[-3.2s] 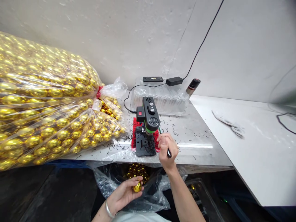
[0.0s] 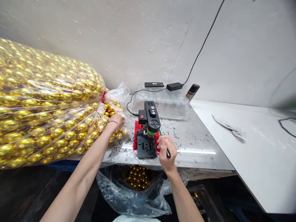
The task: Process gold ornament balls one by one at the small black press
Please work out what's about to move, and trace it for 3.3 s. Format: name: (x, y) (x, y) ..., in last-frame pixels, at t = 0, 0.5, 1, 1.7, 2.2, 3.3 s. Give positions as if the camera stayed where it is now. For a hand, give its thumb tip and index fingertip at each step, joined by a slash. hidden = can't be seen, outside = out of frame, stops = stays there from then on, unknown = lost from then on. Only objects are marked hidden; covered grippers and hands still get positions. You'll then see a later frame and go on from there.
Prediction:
gold ornament ball: hidden hidden hidden (134, 145) hidden (148, 143)
black press lever handle: (168, 154) (168, 154) (168, 154) (168, 154) (168, 155) (164, 158)
left hand: (125, 121)/(124, 119) (126, 122)/(125, 122) (126, 119)/(125, 119) (133, 143)/(135, 137) unknown
right hand: (163, 141)/(159, 150) (163, 142)/(159, 150) (163, 142)/(159, 150) (163, 142)/(159, 150) (163, 143)/(159, 151) (161, 150)/(156, 153)

